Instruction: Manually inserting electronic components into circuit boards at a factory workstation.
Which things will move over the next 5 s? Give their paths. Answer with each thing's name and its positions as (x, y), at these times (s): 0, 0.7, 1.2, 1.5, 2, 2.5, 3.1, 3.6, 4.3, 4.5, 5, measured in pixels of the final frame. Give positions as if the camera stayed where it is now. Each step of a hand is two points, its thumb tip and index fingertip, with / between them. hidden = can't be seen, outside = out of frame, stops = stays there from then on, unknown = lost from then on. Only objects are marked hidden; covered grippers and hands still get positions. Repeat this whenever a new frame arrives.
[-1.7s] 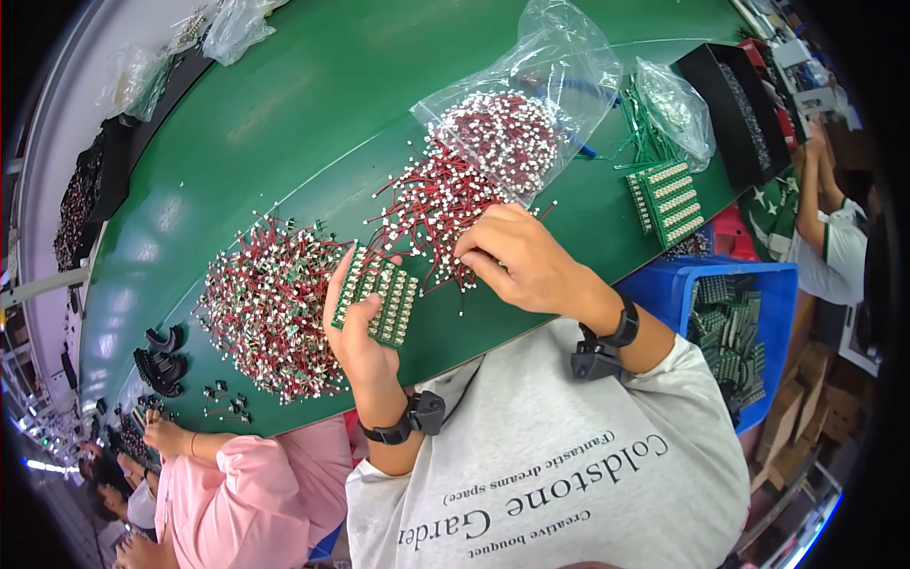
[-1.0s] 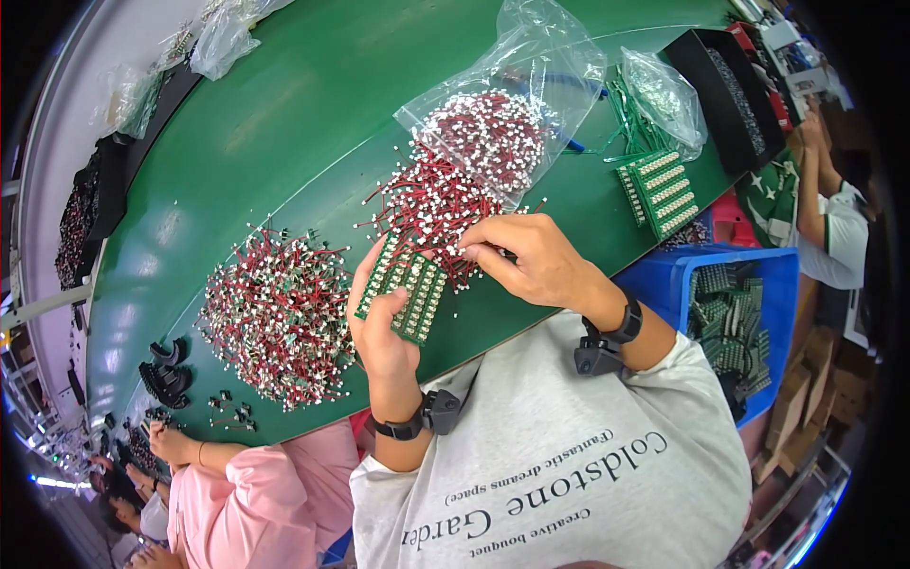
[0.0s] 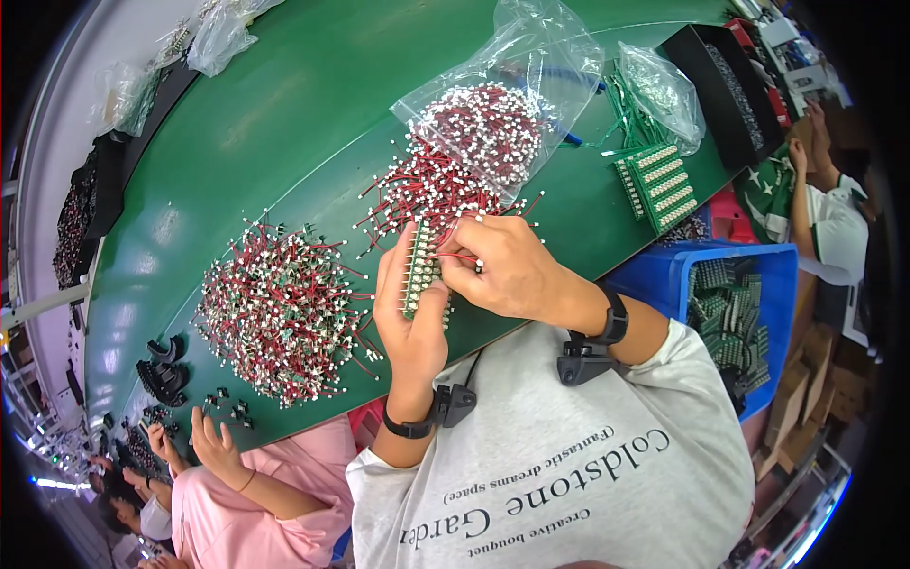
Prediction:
green circuit board panel with white sockets: (424, 270) (425, 269) (421, 274) (422, 272) (415, 281) (358, 297) (369, 290) (397, 269) (483, 211) (496, 207) (481, 245)
red wire with white connectors: hidden hidden hidden hidden hidden (422, 267) (431, 215) (440, 268) (518, 191) (528, 191) (515, 231)
left hand: (434, 286)/(412, 225) (441, 299)/(411, 223) (434, 297)/(405, 228) (435, 302)/(404, 232) (428, 303)/(395, 234) (365, 313)/(326, 253) (374, 307)/(340, 242) (402, 288)/(369, 216) (498, 239)/(469, 162) (505, 238)/(485, 164) (493, 277)/(472, 200)
right hand: (450, 259)/(452, 253) (447, 259)/(445, 247) (443, 260)/(445, 251) (442, 262)/(441, 250) (435, 262)/(435, 252) (446, 276)/(436, 271) (437, 218)/(425, 204) (443, 271)/(445, 261) (511, 200)/(514, 183) (520, 203)/(525, 188) (511, 230)/(521, 218)

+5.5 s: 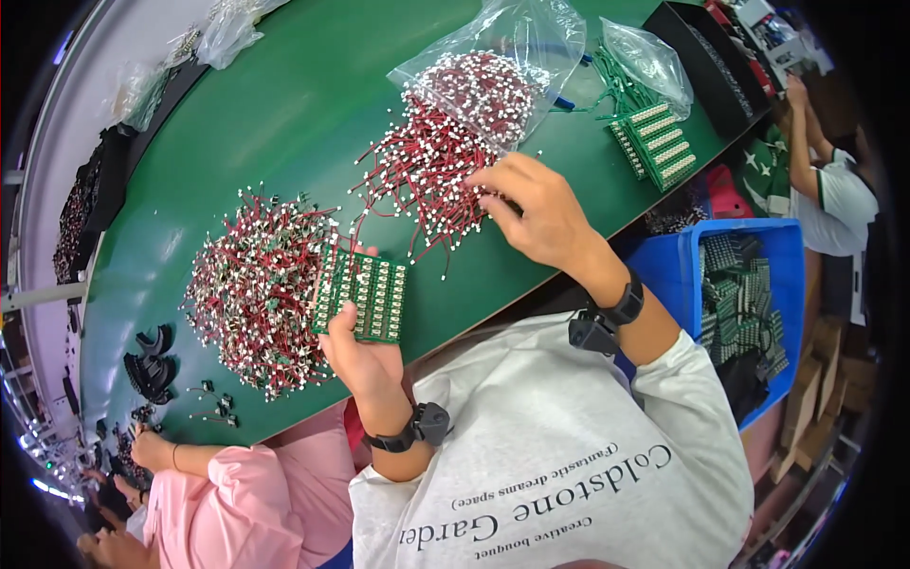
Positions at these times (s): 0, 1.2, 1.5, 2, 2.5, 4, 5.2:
green circuit board panel with white sockets: (360, 294) (417, 281) (417, 286) (423, 289) (426, 290) (406, 290) (430, 289)
red wire with white connectors: (476, 192) (451, 245) (449, 249) (448, 267) (447, 274) (426, 269) (447, 265)
left hand: (353, 306)/(340, 257) (409, 292)/(390, 245) (415, 303)/(383, 249) (429, 310)/(382, 251) (436, 313)/(390, 252) (410, 308)/(362, 258) (444, 308)/(392, 252)
right hand: (488, 203)/(475, 187) (464, 247)/(457, 240) (458, 253)/(462, 249) (455, 264)/(456, 250) (460, 274)/(447, 252) (437, 274)/(431, 263) (458, 261)/(451, 249)

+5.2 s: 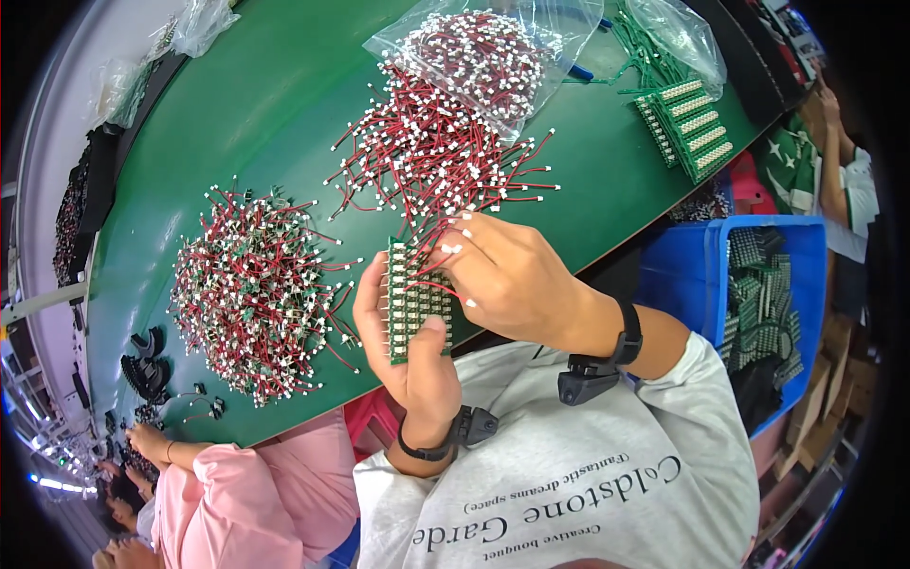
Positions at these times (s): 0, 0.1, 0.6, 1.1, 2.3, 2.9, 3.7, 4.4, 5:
green circuit board panel with white sockets: (418, 299) (418, 295) (335, 319) (339, 324) (403, 295) (405, 297) (350, 308) (385, 290) (402, 284)
red wire with white connectors: hidden hidden (403, 247) (373, 227) (425, 285) (425, 278) hidden hidden hidden
red wire with white connectors: hidden hidden hidden hidden hidden hidden (460, 247) (423, 295) (434, 272)
left hand: (434, 321)/(373, 254) (435, 321)/(375, 253) (334, 338)/(294, 284) (333, 344)/(304, 292) (416, 318)/(359, 255) (422, 319)/(361, 258) (354, 329)/(295, 276) (397, 310)/(362, 251) (440, 303)/(382, 251)
right hand: (452, 264)/(442, 251) (449, 261)/(440, 250) (430, 250)/(412, 243) (397, 238)/(390, 231) (433, 278)/(432, 264) (444, 283)/(432, 273) (477, 248)/(463, 236) (436, 298)/(435, 287) (441, 278)/(434, 262)

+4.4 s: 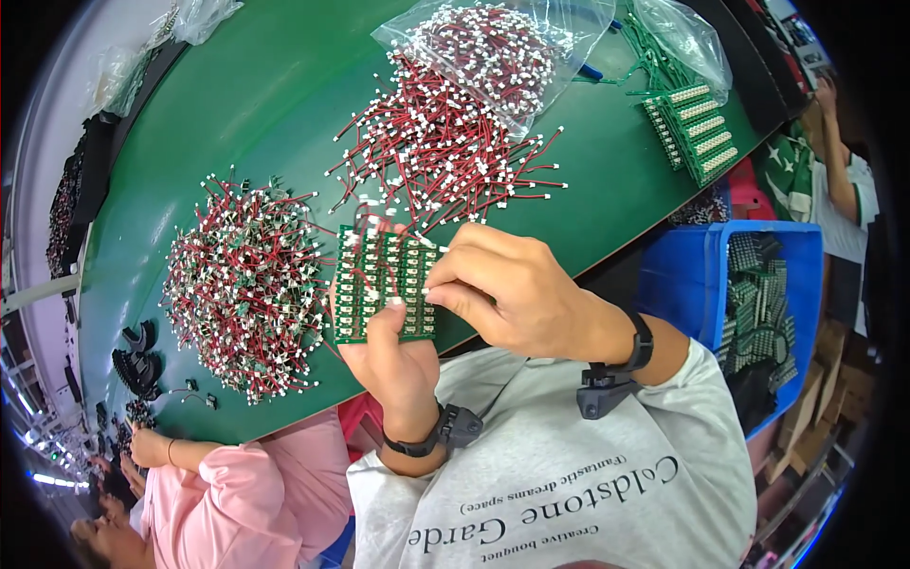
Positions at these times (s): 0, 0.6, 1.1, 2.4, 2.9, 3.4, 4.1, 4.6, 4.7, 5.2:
green circuit board panel with white sockets: (387, 286) (404, 280) (422, 284) (357, 296) (358, 294) (362, 296) (394, 275) (404, 276) (406, 276) (421, 282)
red wire with white connectors: (428, 292) (439, 268) (452, 267) hidden hidden hidden hidden hidden hidden hidden
red wire with white connectors: hidden hidden hidden hidden (441, 184) (464, 173) (425, 266) (434, 262) stops
left hand: (400, 307)/(364, 245) (442, 301)/(384, 246) (438, 312)/(397, 248) (394, 311)/(336, 257) (390, 310)/(338, 258) (394, 309)/(342, 258) (438, 289)/(408, 261) (447, 292)/(425, 261) (446, 291)/(417, 254) (448, 305)/(426, 269)
right hand: (441, 295)/(440, 283) (445, 275)/(439, 258) (460, 272)/(452, 253) (449, 221)/(446, 212) (458, 204)/(458, 199) (473, 174)/(475, 168) (435, 270)/(442, 258) (431, 274)/(435, 257) (431, 275)/(434, 256) (455, 271)/(453, 265)

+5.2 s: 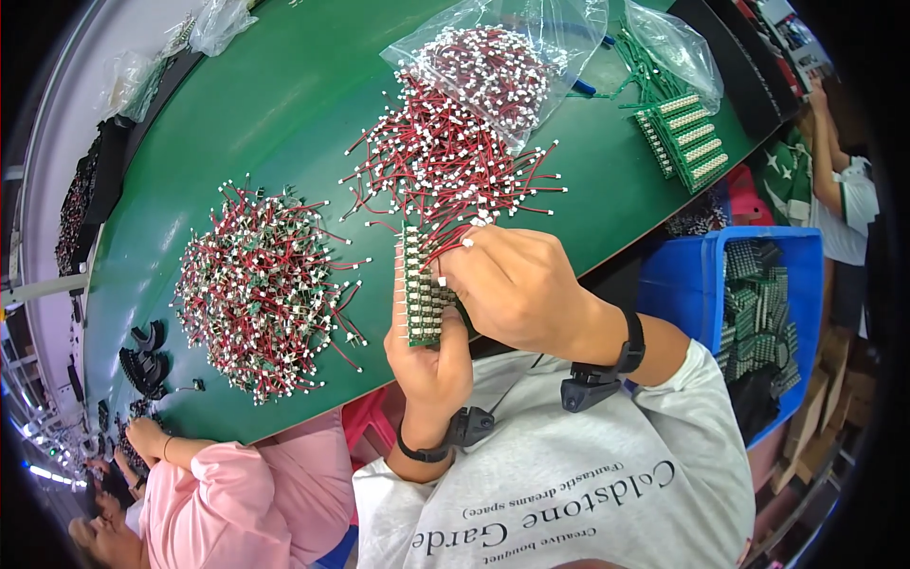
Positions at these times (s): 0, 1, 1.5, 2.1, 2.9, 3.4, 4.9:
green circuit board panel with white sockets: (424, 286) (355, 297) (367, 303) (424, 235) (473, 207) (460, 224) (323, 316)
red wire with white connectors: hidden (434, 215) (457, 101) (494, 204) (513, 200) (499, 211) hidden
left hand: (449, 308)/(428, 274) (383, 307)/(339, 267) (388, 316)/(344, 270) (450, 259)/(417, 209) (505, 231)/(497, 202) (489, 249)/(482, 216) (352, 326)/(309, 300)
right hand: (454, 274)/(453, 266) (448, 210)/(439, 201) (465, 100)/(452, 76) (500, 197)/(497, 192) (518, 210)/(521, 196) (497, 230)/(500, 214) (377, 228)/(374, 219)

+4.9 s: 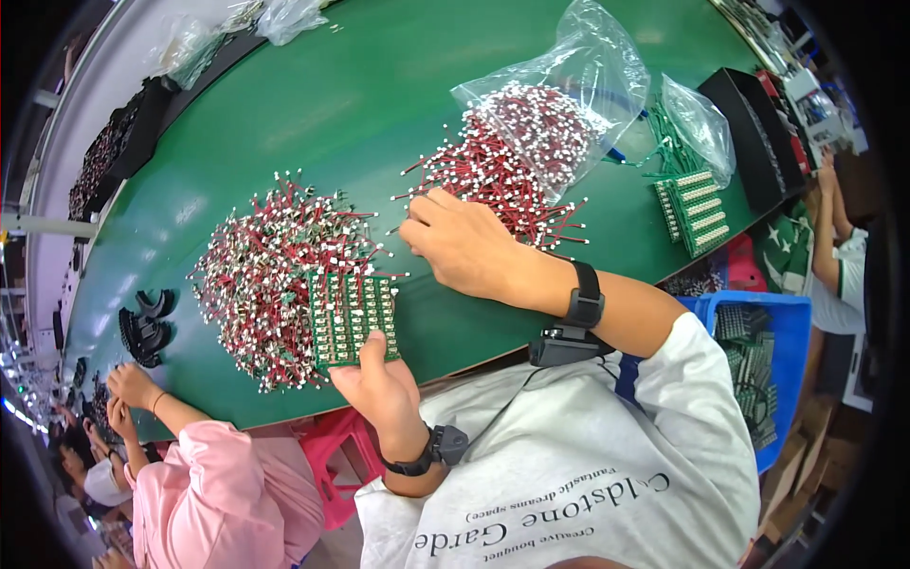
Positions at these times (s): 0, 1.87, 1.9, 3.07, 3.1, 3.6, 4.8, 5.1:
green circuit board panel with white sockets: (353, 319) (441, 295) (441, 295) (427, 311) (423, 308) (399, 309) (434, 315) (430, 314)
red wire with white connectors: (401, 228) (471, 271) (471, 271) hidden hidden hidden hidden hidden
red wire with white connectors: hidden hidden hidden hidden hidden (489, 268) (471, 290) (472, 287)
left hand: (378, 333)/(341, 302) (458, 317)/(417, 269) (459, 317)/(417, 266) (453, 335)/(408, 274) (445, 333)/(399, 273) (423, 329)/(385, 273) (459, 334)/(414, 284) (458, 333)/(415, 282)
right hand: (415, 248)/(414, 239) (476, 283)/(471, 258) (475, 284)/(470, 259) (487, 279)/(475, 256) (486, 273)/(476, 248) (501, 270)/(500, 266) (473, 304)/(478, 284) (478, 294)/(484, 282)

